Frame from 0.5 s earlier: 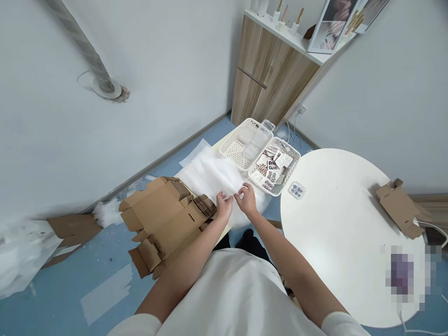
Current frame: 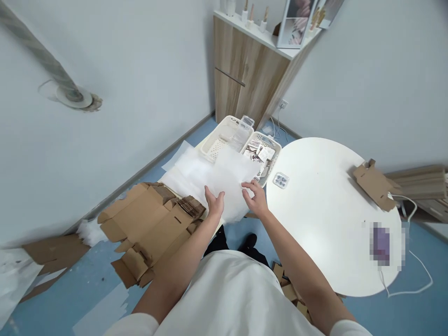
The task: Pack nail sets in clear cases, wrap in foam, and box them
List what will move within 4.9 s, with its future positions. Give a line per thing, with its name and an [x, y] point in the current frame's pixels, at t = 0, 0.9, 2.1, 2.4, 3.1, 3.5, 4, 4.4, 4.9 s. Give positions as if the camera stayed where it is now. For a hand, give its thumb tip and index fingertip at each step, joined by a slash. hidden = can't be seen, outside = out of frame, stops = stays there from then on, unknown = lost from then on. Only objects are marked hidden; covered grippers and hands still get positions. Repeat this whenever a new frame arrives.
white foam sheet: [231, 182] [332, 221] [321, 217] [328, 216] [328, 216] [328, 216] [328, 216] [329, 215] [328, 219]
clear case with nail set: [281, 180] [281, 180] [281, 180] [281, 180] [286, 192] [312, 222] [302, 226] stops
left hand: [223, 192]/[207, 186] [316, 220]/[315, 223] [307, 240]/[309, 225] [299, 214]/[296, 198] [288, 196]/[286, 190] [315, 226]/[316, 224] [315, 242]/[317, 232] [309, 249]/[312, 244] [303, 242]/[304, 243]
right hand: [244, 191]/[241, 186] [374, 242]/[388, 233] [327, 246]/[329, 233] [318, 222]/[321, 211] [296, 207]/[297, 196] [330, 246]/[328, 232] [323, 257]/[323, 246] [325, 255]/[319, 254] [332, 267]/[323, 263]

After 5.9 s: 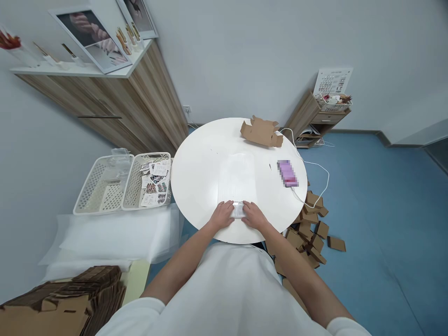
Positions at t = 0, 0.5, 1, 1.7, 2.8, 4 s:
white foam sheet: [237, 187] [235, 191] [235, 192] [234, 203] [234, 199] [234, 196]
left hand: [233, 220]/[236, 212] [234, 213]/[234, 213] [222, 209]/[223, 207] [230, 230]/[234, 219] [228, 217]/[235, 208] [235, 214]/[241, 204]
right hand: [244, 219]/[242, 211] [244, 212]/[244, 212] [248, 200]/[248, 197] [241, 230]/[239, 220] [247, 208]/[253, 200] [245, 203]/[245, 202]

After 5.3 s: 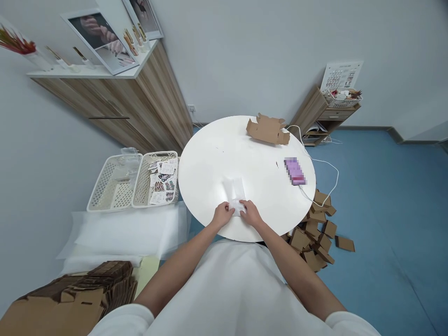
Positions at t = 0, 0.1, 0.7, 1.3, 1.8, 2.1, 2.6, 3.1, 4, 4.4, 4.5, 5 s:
white foam sheet: [234, 198] [237, 197] [237, 197] [240, 204] [240, 200] [240, 200] [239, 200] [216, 191] [190, 176] stops
left hand: [233, 211]/[232, 211] [238, 210]/[238, 209] [232, 210]/[232, 202] [239, 219]/[239, 204] [235, 203]/[234, 199] [236, 203]/[232, 198] [235, 205]/[233, 200] [209, 197]/[208, 190] [192, 193]/[188, 180] [191, 218]/[190, 209] [189, 228]/[187, 220] [105, 318]/[94, 312]
right hand: [243, 212]/[240, 202] [242, 212]/[239, 205] [242, 206]/[241, 201] [242, 219]/[240, 210] [245, 200]/[248, 199] [248, 202]/[249, 199] [249, 205]/[248, 197] [222, 197]/[223, 190] [200, 182]/[202, 178] [206, 204]/[206, 202] [200, 211]/[200, 209] [115, 275]/[114, 263]

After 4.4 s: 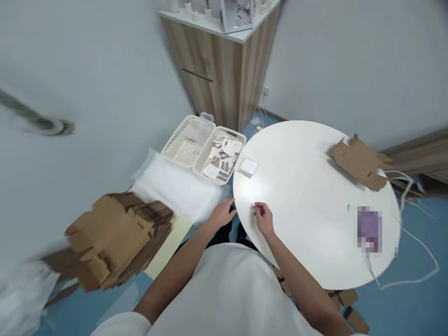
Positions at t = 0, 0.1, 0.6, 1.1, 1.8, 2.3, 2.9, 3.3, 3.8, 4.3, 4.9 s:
brown cardboard mailer box: [110, 237] [110, 237] [110, 237] [111, 241] [99, 243] [121, 219] [260, 212] [297, 221] [297, 216] [296, 214] [297, 212]
left hand: [237, 213]/[237, 202] [232, 221]/[230, 210] [151, 252]/[145, 241] [132, 267]/[126, 259] [108, 274]/[122, 263] [121, 254]/[102, 246] [223, 219]/[227, 212] [264, 216]/[263, 207] [268, 212]/[267, 198] [272, 237]/[281, 231] [277, 227]/[292, 211]
right hand: [256, 209]/[254, 205] [248, 212]/[246, 208] [168, 226]/[170, 214] [149, 222]/[142, 220] [125, 228]/[129, 219] [142, 218]/[151, 209] [310, 240]/[299, 233] [332, 259]/[327, 246] [322, 256]/[326, 247] [321, 219]/[329, 216] [320, 215]/[316, 211]

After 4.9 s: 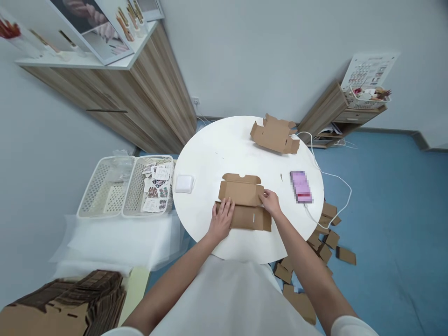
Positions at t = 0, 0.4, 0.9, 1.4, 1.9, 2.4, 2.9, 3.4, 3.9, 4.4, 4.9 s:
brown cardboard mailer box: [242, 203] [238, 209] [231, 211] [232, 211] [230, 213] [231, 215] [232, 214] [238, 213] [239, 212] [242, 212] [246, 209]
left hand: [229, 226]/[235, 205] [227, 231]/[235, 209] [205, 224]/[199, 204] [207, 225]/[208, 207] [210, 221]/[210, 209] [209, 225]/[213, 217] [219, 243]/[219, 209] [228, 244]/[225, 209] [232, 244]/[228, 210] [237, 243]/[230, 209] [240, 243]/[233, 207]
right hand: [261, 195]/[258, 193] [244, 230]/[248, 204] [237, 240]/[238, 211] [236, 239]/[237, 212] [233, 246]/[232, 215] [233, 249]/[232, 217] [235, 245]/[237, 216] [253, 235]/[256, 223] [256, 229]/[258, 224] [258, 224]/[260, 219] [263, 223]/[262, 217]

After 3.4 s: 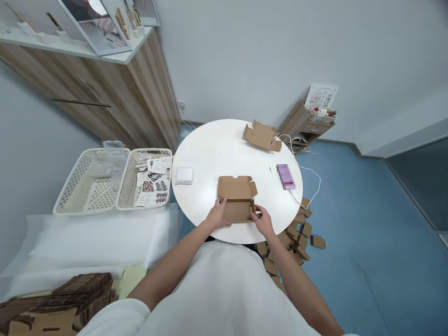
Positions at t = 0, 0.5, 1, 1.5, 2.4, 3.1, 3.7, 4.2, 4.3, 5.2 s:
white foam sheet: [184, 175] [184, 175] [184, 175] [184, 175] [184, 175] [184, 177] [232, 195] [243, 204] stops
brown cardboard mailer box: [237, 200] [237, 200] [239, 199] [242, 197] [240, 196] [242, 192] stops
left hand: [231, 226]/[226, 196] [234, 226]/[228, 197] [239, 225]/[230, 196] [241, 225]/[232, 194] [241, 221]/[225, 194] [188, 179]/[177, 173] [226, 199]/[222, 190] [239, 207]/[237, 198] [239, 207]/[236, 196] [237, 214]/[224, 192]
right hand: [253, 215]/[254, 206] [254, 211]/[255, 208] [255, 208]/[256, 204] [259, 207]/[257, 202] [256, 199]/[257, 198] [197, 181]/[199, 175] [238, 198]/[239, 192] [251, 207]/[248, 201] [251, 206]/[248, 200] [258, 186]/[256, 187]

